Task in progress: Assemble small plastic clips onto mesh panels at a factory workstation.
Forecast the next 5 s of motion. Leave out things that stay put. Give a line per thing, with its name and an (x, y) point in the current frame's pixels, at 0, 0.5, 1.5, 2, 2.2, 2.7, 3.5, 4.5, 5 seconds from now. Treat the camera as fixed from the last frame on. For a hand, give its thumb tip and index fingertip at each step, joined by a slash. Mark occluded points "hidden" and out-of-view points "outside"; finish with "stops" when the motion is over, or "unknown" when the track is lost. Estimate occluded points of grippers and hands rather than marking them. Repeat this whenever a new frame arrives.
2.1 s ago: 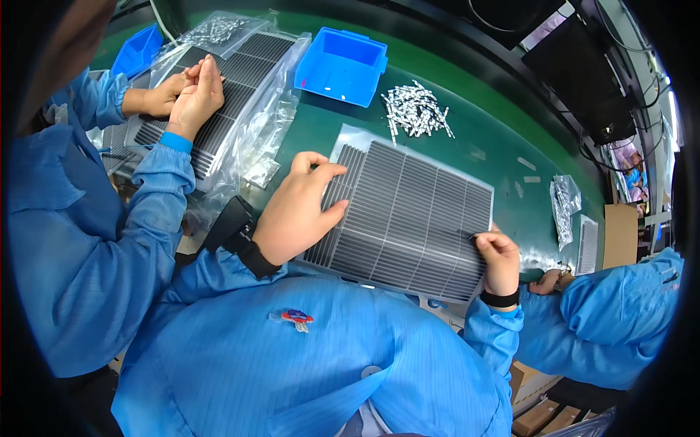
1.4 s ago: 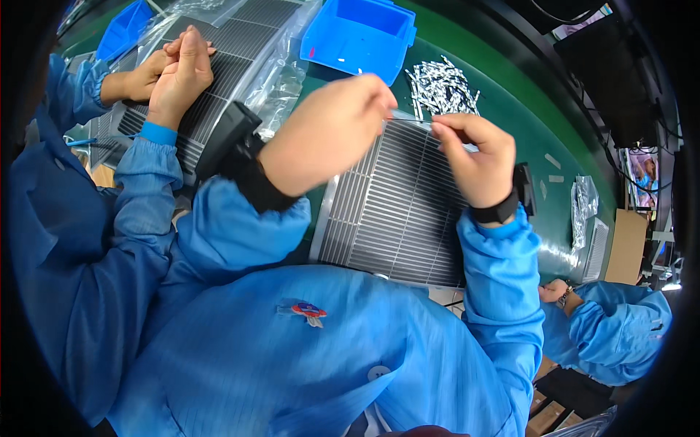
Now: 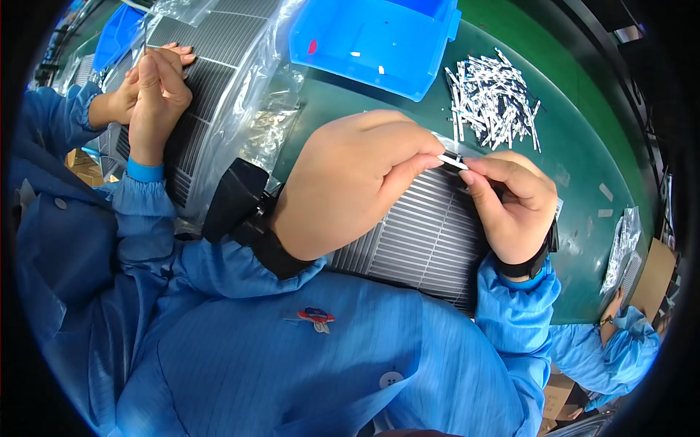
thin white and black clip strip: (452, 162) (434, 150) stops
left hand: (425, 164)/(433, 146) (392, 190)/(410, 158) (387, 183)/(409, 152) (381, 183)/(410, 151) (380, 181)/(409, 150) (382, 180)/(406, 144) (380, 177)/(408, 144) (352, 220)/(314, 226) (331, 126)/(336, 90)
right hand: (466, 174)/(470, 160) (468, 166)/(467, 155) (466, 170)/(466, 156) (465, 170)/(466, 157) (465, 171)/(466, 157) (469, 172)/(471, 159) (466, 170)/(469, 158) (598, 199)/(590, 199) (611, 221)/(597, 227)

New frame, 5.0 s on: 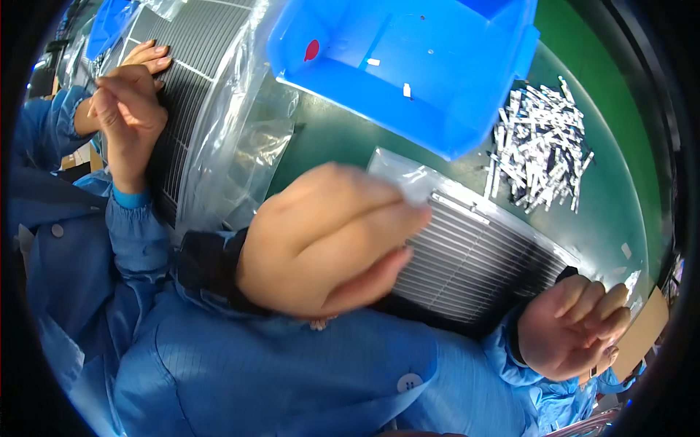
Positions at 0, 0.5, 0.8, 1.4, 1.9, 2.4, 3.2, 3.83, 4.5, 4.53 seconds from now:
gray ribbed panel sheet: (459, 257) (459, 257) (459, 257) (439, 263) (427, 285) (415, 286) (426, 289) (436, 263) stops
thin white and black clip strip: hidden (582, 224) (575, 214) (538, 246) (480, 285) (468, 208) (462, 207) (527, 275) (497, 261) (498, 260)
left hand: (325, 175)/(329, 139) (400, 211)/(424, 189) (408, 211)/(428, 181) (414, 227)/(445, 159) (399, 325)/(416, 283) (429, 218)/(447, 190) (432, 193)/(431, 184) (463, 313)/(485, 313) (471, 292)/(497, 256) (468, 286)/(490, 254)
right hand: (610, 331)/(597, 328) (571, 197)/(585, 189) (566, 185)/(569, 191) (509, 235)/(549, 213) (507, 309)/(516, 324) (492, 324)/(512, 338) (516, 291)/(526, 305) (543, 296)/(503, 260) (517, 261)/(520, 254) (506, 262)/(515, 255)

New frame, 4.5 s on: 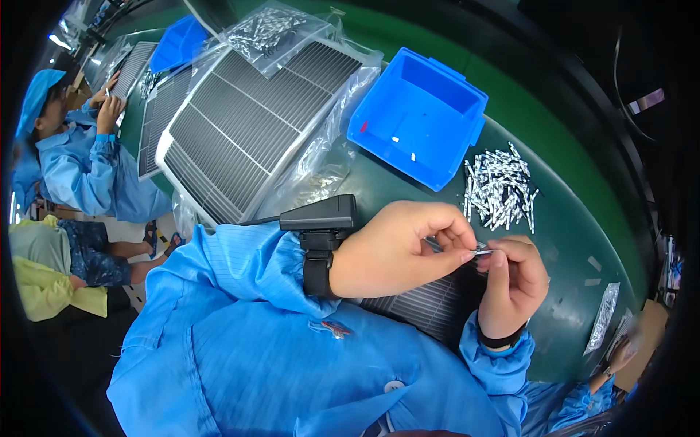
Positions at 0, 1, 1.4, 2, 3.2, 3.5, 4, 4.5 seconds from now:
thin white and black clip strip: (481, 252) (476, 246) (466, 242) (451, 249) (463, 241) (478, 236) (496, 228) (482, 233)
left hand: (465, 261)/(475, 239) (455, 256)/(461, 242) (440, 249)/(444, 237) (422, 241)/(432, 231) (422, 213)/(437, 213) (399, 126)/(408, 124) (416, 150)/(421, 131) (455, 236)/(466, 227)
right hand: (487, 253)/(492, 244) (480, 251)/(500, 235) (468, 250)/(486, 236) (461, 252)/(469, 249) (458, 248)/(469, 241) (492, 234)/(500, 234) (498, 239)/(507, 236) (501, 238)/(505, 237)

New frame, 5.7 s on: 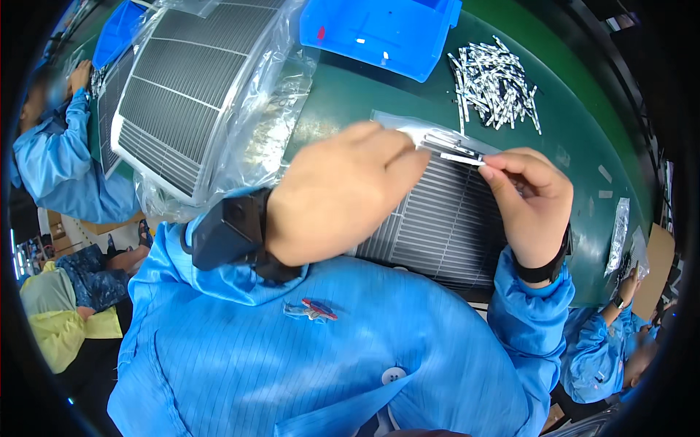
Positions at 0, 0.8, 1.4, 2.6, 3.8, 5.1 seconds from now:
thin white and black clip strip: (460, 160) (444, 152) (447, 152) (452, 158) stops
left hand: (397, 182)/(419, 157) (390, 195)/(419, 161) (382, 190)/(419, 155) stops
right hand: (487, 167)/(489, 158) (475, 176)/(475, 160) (475, 175)/(473, 157) (483, 179)/(482, 164) (490, 178)/(483, 165) (476, 196)/(473, 171)

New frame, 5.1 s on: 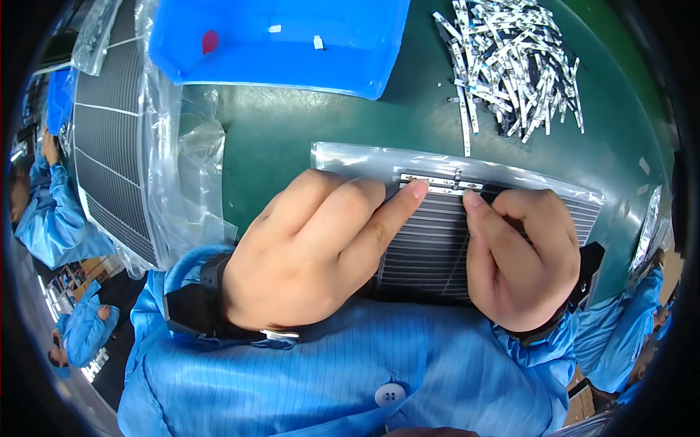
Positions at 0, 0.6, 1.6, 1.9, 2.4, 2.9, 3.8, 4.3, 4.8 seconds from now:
thin white and black clip strip: hidden hidden (578, 101) (587, 96) (588, 97) (473, 170) (487, 218) (458, 252) (422, 293)
left hand: (346, 234)/(407, 187) (360, 216)/(378, 197) (415, 171)/(446, 157) (362, 123)/(438, 119) (366, 141)/(448, 137) (425, 163)/(442, 131) (421, 240)/(441, 223) (435, 251)/(444, 240) (431, 218)/(432, 215)
right hand: (481, 226)/(477, 199) (536, 175)/(531, 159) (588, 117)/(590, 119) (601, 121)/(603, 114) (604, 117)/(603, 114) (483, 180)/(489, 164) (511, 199)/(522, 181) (475, 236)/(487, 221) (450, 283)/(458, 274)

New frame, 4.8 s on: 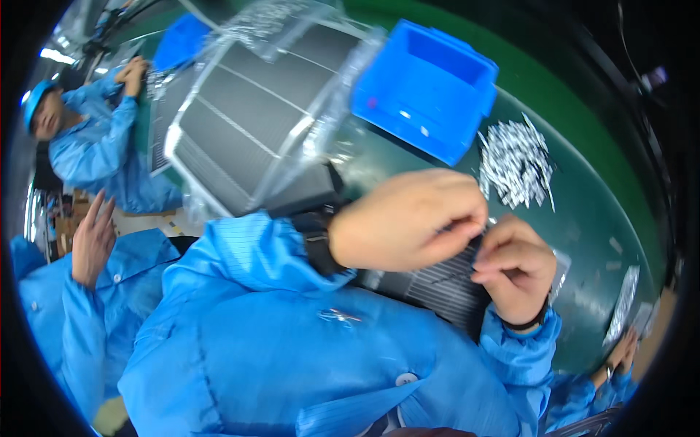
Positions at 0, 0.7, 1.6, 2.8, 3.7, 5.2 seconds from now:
gray ribbed panel sheet: (448, 282) (448, 282) (448, 282) (539, 307) (550, 299) (550, 299)
thin white and black clip strip: (454, 277) (486, 243) (568, 174) (568, 197) stops
left hand: (468, 229)/(470, 224) (476, 226)/(468, 221) (433, 245)/(445, 219) (519, 285)/(542, 231) (372, 302)/(371, 294) (401, 239)/(395, 243)
right hand: (471, 273)/(478, 263) (499, 251)/(504, 237) (586, 187)/(581, 185) (570, 323)/(578, 317) (500, 370)/(500, 361) (476, 339)/(472, 329)

